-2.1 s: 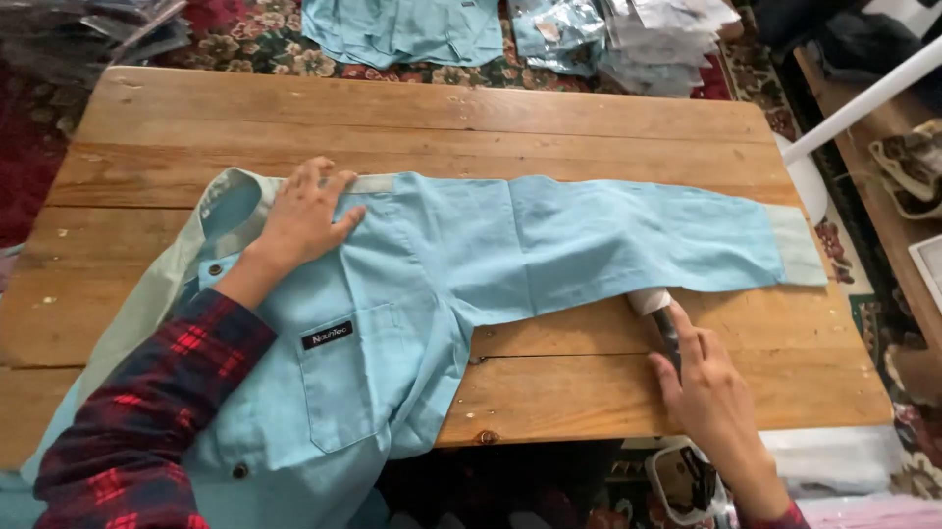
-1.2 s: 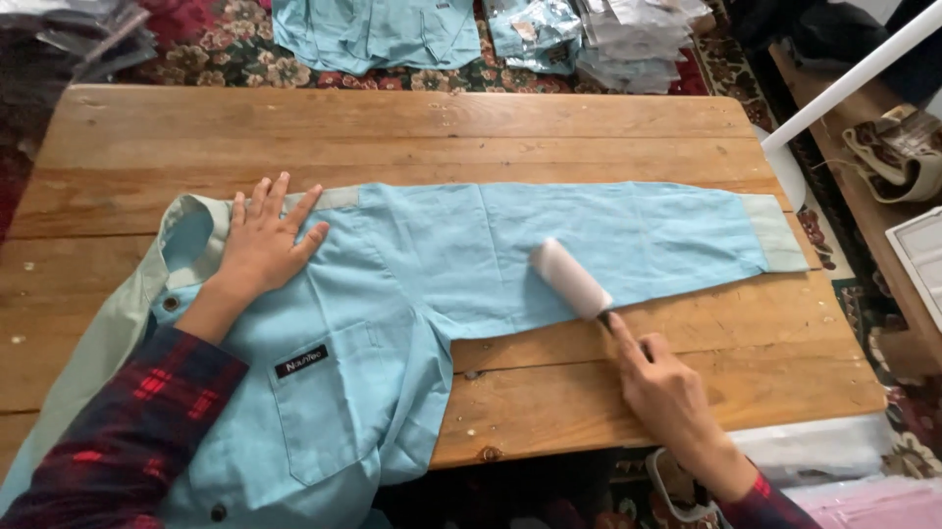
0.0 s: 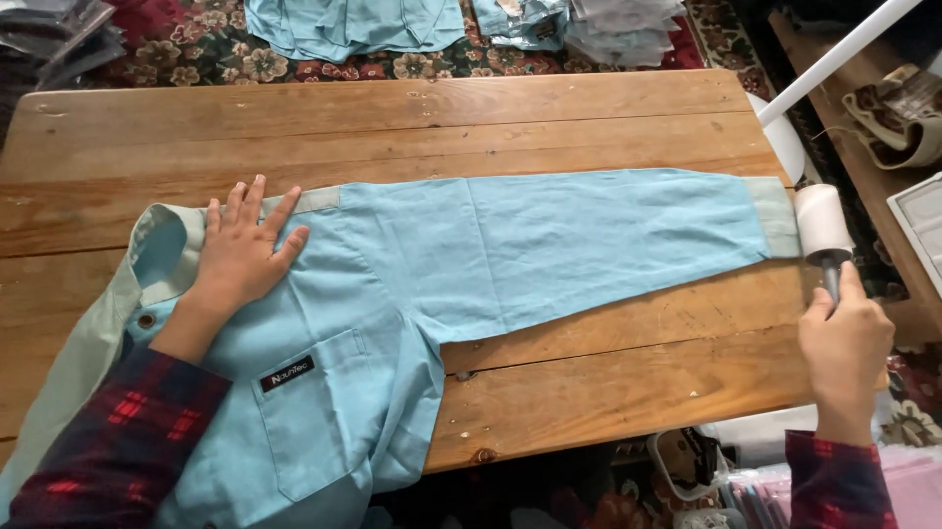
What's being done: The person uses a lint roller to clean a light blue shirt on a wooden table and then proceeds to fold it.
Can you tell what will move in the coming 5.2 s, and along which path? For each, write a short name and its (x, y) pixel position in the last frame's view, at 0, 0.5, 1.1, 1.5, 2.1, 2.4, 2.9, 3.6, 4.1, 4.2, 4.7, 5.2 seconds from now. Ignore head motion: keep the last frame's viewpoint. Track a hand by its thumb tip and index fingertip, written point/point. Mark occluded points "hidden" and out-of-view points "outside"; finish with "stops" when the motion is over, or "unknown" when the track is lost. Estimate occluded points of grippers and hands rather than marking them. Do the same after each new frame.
lint roller: (824, 232) (724, 212) (619, 219) (685, 210) (622, 181) (484, 222) (391, 197) (599, 244) (625, 214) (670, 196) (444, 306) (705, 193)
left hand: (304, 230)/(296, 189) (304, 229)/(296, 188) (301, 232)/(293, 190) (301, 232)/(294, 191) (300, 231)/(292, 190) (303, 232)/(295, 194) (292, 233)/(292, 197) (286, 232)/(287, 192) (268, 236)/(267, 196) stops
right hand: (823, 295)/(850, 264) (739, 283)/(746, 246) (660, 291)/(650, 254) (755, 264)/(746, 219) (686, 205)/(677, 182) (551, 214)/(525, 202) (456, 190)/(431, 177) (646, 311)/(640, 273) (659, 284)/(662, 246) (699, 268)/(704, 236) (545, 368)/(500, 326) (721, 278)/(725, 234)

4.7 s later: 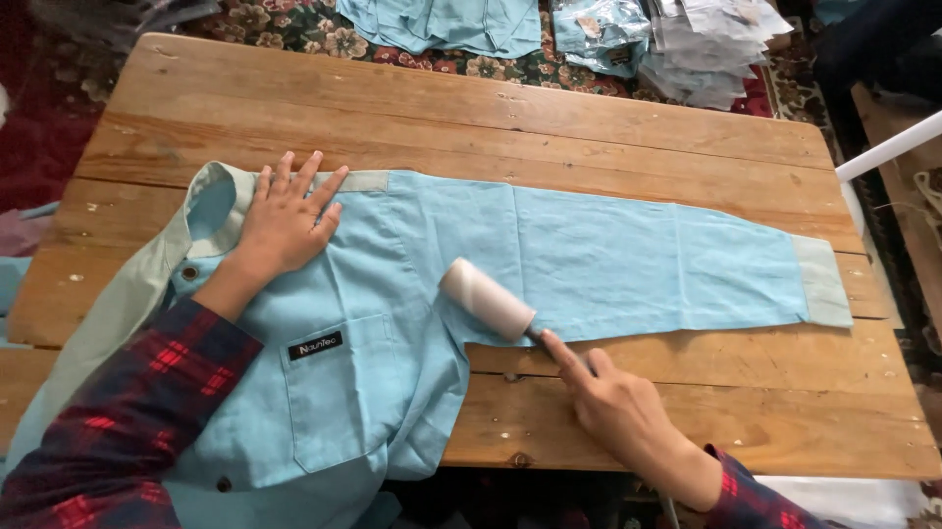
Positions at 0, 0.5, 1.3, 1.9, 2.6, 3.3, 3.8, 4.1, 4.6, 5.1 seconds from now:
lint roller: (496, 306) (779, 245) (635, 299) (572, 246) (530, 332) (705, 279) (807, 274) (522, 310) (688, 226) (432, 198)
right hand: (585, 386)/(550, 335) (782, 331)/(791, 289) (683, 386)/(679, 354) (632, 343)/(621, 300) (606, 402)/(589, 372) (698, 367)/(716, 329) (822, 346)/(825, 317) (579, 387)/(573, 353) (719, 309)/(720, 275) (519, 201)/(481, 187)

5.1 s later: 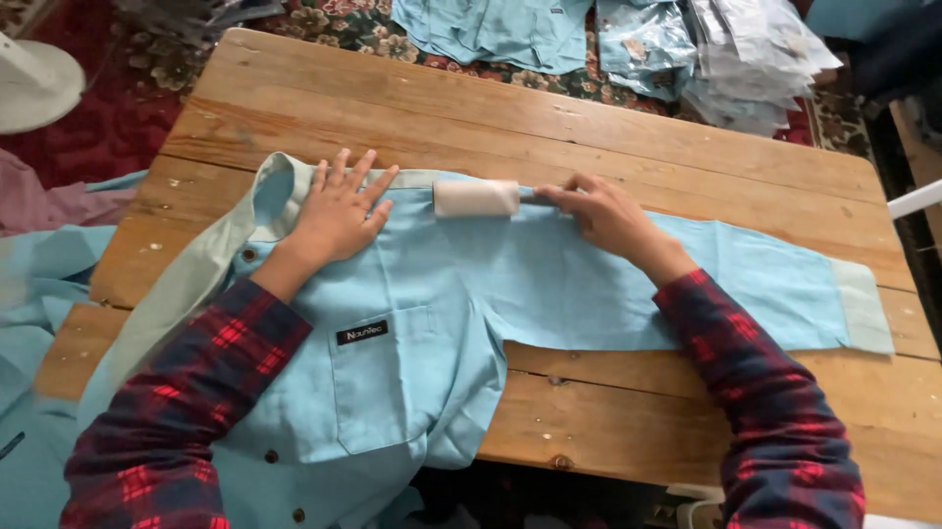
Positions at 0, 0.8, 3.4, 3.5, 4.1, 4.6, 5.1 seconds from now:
light blue button-up shirt: (384, 364) (388, 366) (612, 282) (604, 290) (607, 312) (583, 313) (581, 308)
lint roller: (489, 198) (624, 310) (848, 100) (792, 128) (513, 264) (452, 200) (668, 160)
left hand: (389, 205)/(395, 171) (438, 200)/(445, 162) outside outside (367, 202)/(366, 146) (327, 205)/(355, 169) (332, 154)/(344, 103)
right hand: (573, 208)/(538, 191) (686, 395)/(672, 353) (920, 120)/(935, 135) (879, 143)/(898, 154) (577, 269)/(570, 259) (510, 224)/(503, 211) (708, 224)/(708, 208)

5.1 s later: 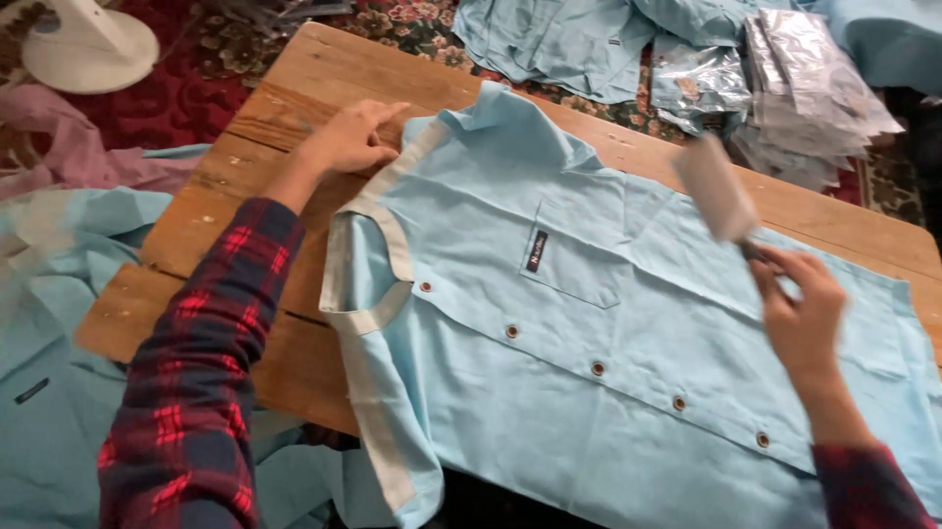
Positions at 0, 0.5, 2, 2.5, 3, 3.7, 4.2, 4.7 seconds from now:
lint roller: (721, 200) (933, 405) outside outside outside (736, 222) (634, 186) (608, 310)
left hand: (389, 151)/(408, 104) (396, 19)/(400, 23) (408, 216)/(396, 171) (404, 215)/(382, 167) (396, 217)/(372, 169) (381, 199)/(365, 181) (382, 202)/(389, 179) (384, 201)/(390, 170)
right hand: (755, 269)/(757, 253) (913, 462)/(939, 480) outside outside outside (787, 264)/(778, 247) (676, 224)/(673, 200) (668, 334)/(657, 313)

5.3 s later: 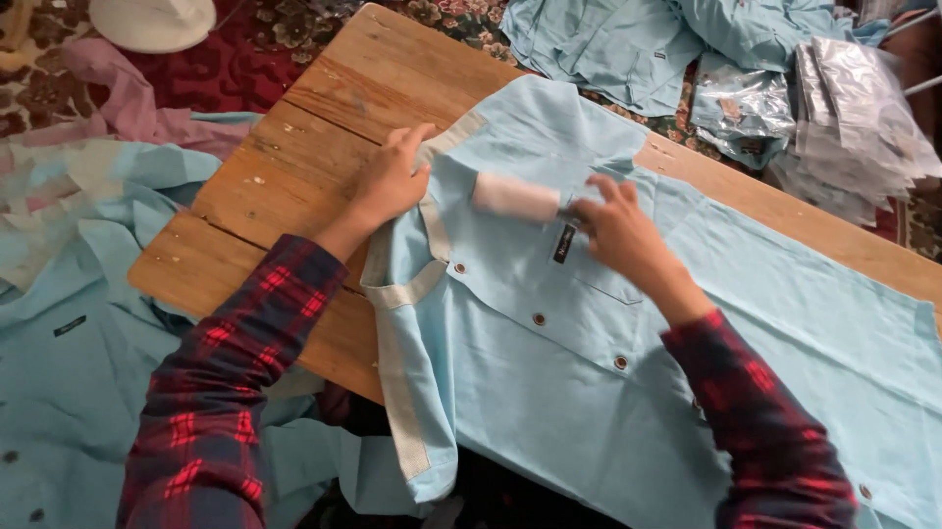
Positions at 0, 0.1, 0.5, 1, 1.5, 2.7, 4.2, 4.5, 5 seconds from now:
lint roller: (528, 201) (535, 155) (485, 233) (478, 193) (642, 204) (715, 420) (817, 380) (835, 446) (893, 348)
left hand: (428, 166)/(435, 128) (425, 165)/(430, 123) (404, 157)/(413, 115) (414, 165)/(430, 147) (418, 171)/(432, 155) (420, 171)/(434, 154) (402, 180)/(414, 159) stops
right hand: (586, 231)/(577, 215) (584, 197)/(580, 183) (553, 257)/(544, 247) (548, 241)/(535, 217) (680, 258)/(681, 239) (801, 442)/(757, 411) (889, 432)/(858, 404) (910, 505)/(891, 465) outside/(937, 378)

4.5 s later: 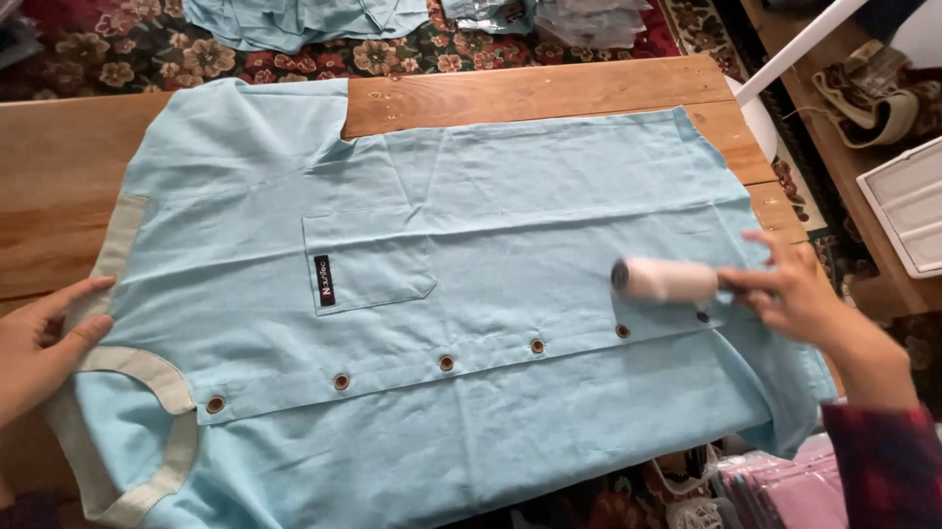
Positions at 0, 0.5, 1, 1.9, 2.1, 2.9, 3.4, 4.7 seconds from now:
lint roller: (679, 281) (681, 166) (742, 201) (798, 263) (772, 266) (835, 228) (876, 221) (927, 227)
left hand: (106, 320)/(109, 280) (108, 317)/(109, 282) (102, 312)/(99, 276) (79, 377)/(64, 325) (78, 373)/(68, 323) (80, 377)/(55, 324) (81, 378)/(56, 326) (91, 450)/(15, 393)
right hand: (748, 295)/(719, 274) (746, 193)/(721, 174) (806, 255)/(781, 220) (780, 332)/(798, 332) (773, 334)/(788, 333) (769, 305)/(791, 317) (782, 298)/(808, 310) (834, 288)/(850, 302)

